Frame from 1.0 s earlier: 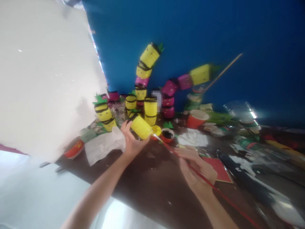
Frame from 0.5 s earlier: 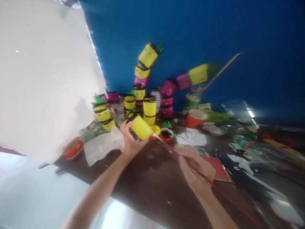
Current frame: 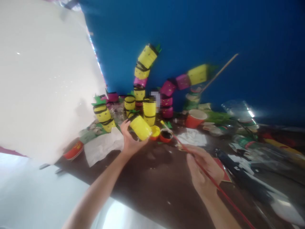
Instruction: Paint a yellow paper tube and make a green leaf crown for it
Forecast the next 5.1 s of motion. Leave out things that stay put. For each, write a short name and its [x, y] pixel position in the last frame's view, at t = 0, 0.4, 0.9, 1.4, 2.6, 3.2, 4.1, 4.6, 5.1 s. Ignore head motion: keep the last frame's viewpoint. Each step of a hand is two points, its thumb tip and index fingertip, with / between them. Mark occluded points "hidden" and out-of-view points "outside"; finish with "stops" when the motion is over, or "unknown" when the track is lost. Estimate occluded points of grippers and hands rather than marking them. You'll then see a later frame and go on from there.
yellow paper tube with black rim: [140, 127] [139, 127] [139, 128] [138, 126] [133, 124] [133, 124] [142, 128] stops
long red paintbrush: [199, 167] [190, 177] [191, 179] [195, 173] [162, 124] [160, 114] [208, 161] [192, 177] [191, 178]
left hand: [148, 137]/[128, 121] [146, 136]/[127, 121] [147, 136]/[128, 122] [145, 135]/[126, 120] [142, 132]/[123, 120] [141, 132]/[123, 120] [148, 138]/[130, 121] stops
right hand: [186, 155]/[185, 150] [178, 164]/[173, 160] [177, 164]/[172, 162] [181, 160]/[176, 159] [158, 128]/[153, 120] [157, 123]/[152, 118] [195, 147]/[191, 143] [181, 163]/[177, 160] [179, 166]/[177, 164]

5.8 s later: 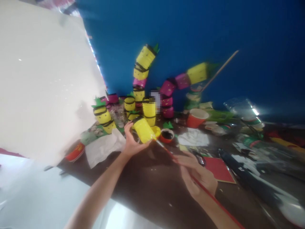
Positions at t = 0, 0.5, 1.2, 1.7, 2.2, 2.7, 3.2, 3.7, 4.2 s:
long red paintbrush: [193, 178] [194, 178] [195, 178] [195, 177] [195, 180] [197, 179] [199, 179] [200, 178] [202, 177]
right hand: [180, 166]/[175, 163] [180, 165]/[177, 161] [181, 166]/[179, 163] [181, 166]/[178, 164] [181, 166]/[178, 163] [182, 166]/[179, 163] [182, 165]/[180, 162] [182, 166]/[180, 163] [188, 165]/[182, 159]

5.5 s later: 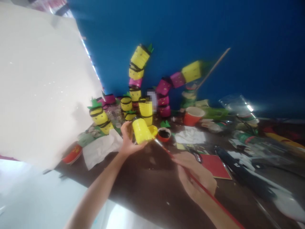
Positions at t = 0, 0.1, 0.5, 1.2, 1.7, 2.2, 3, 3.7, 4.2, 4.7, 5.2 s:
yellow paper tube with black rim: [142, 130] [141, 131] [141, 131] [140, 130] [141, 130] [139, 130] [143, 135] [143, 135] [143, 136] [144, 136] [145, 138]
left hand: [146, 143]/[129, 123] [146, 143]/[129, 122] [146, 143]/[129, 123] [143, 141]/[127, 122] [145, 143]/[128, 122] [141, 141]/[127, 121] [138, 143]/[134, 121] [138, 143]/[134, 122] [139, 144]/[135, 122] [139, 144]/[135, 122] [140, 147]/[138, 124]
right hand: [177, 166]/[172, 163] [177, 166]/[172, 164] [178, 164]/[174, 161] [182, 164]/[178, 160] [180, 164]/[175, 162] [182, 164]/[178, 161] [177, 167]/[172, 164] [177, 169]/[173, 168] [179, 169]/[174, 170] stops

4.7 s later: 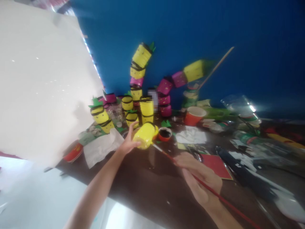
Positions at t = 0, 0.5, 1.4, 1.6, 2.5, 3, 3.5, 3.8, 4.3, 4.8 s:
yellow paper tube with black rim: [145, 135] [146, 137] [143, 133] [144, 133] hidden hidden [132, 125] [134, 126] [139, 129] [139, 130]
long red paintbrush: [197, 179] [198, 181] [192, 179] [194, 179] [205, 159] [172, 131] [171, 129] [198, 163] [186, 175] [187, 177]
right hand: [183, 168]/[177, 168] [184, 168]/[178, 168] [179, 168]/[173, 167] [180, 167]/[172, 163] [178, 143]/[174, 141] [160, 131]/[157, 134] [161, 131]/[158, 134] [176, 144]/[172, 140] [170, 161]/[168, 160] [170, 162]/[169, 162]

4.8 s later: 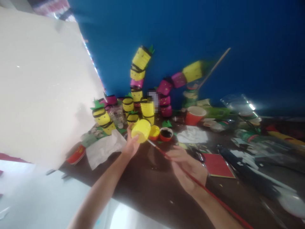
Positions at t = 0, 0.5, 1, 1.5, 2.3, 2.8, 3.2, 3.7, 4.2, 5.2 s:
long red paintbrush: [190, 176] [192, 174] [184, 175] [185, 176] [205, 164] [202, 167] [186, 175] [183, 177] [186, 175] [176, 179]
left hand: [138, 135]/[132, 122] [139, 136]/[134, 122] [135, 133]/[135, 124] [136, 134]/[135, 123] [137, 136]/[135, 123] [138, 136]/[135, 123] [136, 134]/[135, 124] [134, 132]/[135, 124] [136, 134]/[136, 125] [130, 130]/[137, 124]
right hand: [172, 161]/[171, 161] [175, 160]/[175, 161] [170, 163]/[169, 164] [172, 162]/[170, 163] [182, 153]/[179, 152] [179, 157]/[176, 155] [172, 162]/[170, 163] [169, 163]/[167, 164] [172, 160]/[170, 161] [164, 163]/[161, 162]

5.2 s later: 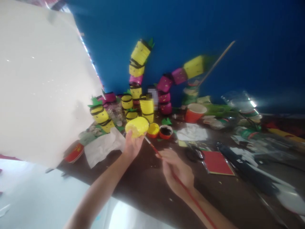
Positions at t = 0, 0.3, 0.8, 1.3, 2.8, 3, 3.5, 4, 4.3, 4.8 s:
long red paintbrush: [175, 177] [173, 179] [173, 178] [175, 179] [175, 180] [178, 178] [176, 178] [179, 179] [177, 178] [167, 180]
right hand: [163, 161]/[161, 161] [161, 163]/[158, 164] [162, 162]/[160, 162] [163, 162]/[160, 162] [163, 161]/[160, 160] [164, 161]/[161, 161] [163, 163]/[161, 162] [164, 162]/[162, 161] [163, 162]/[160, 162] [157, 163]/[154, 163]

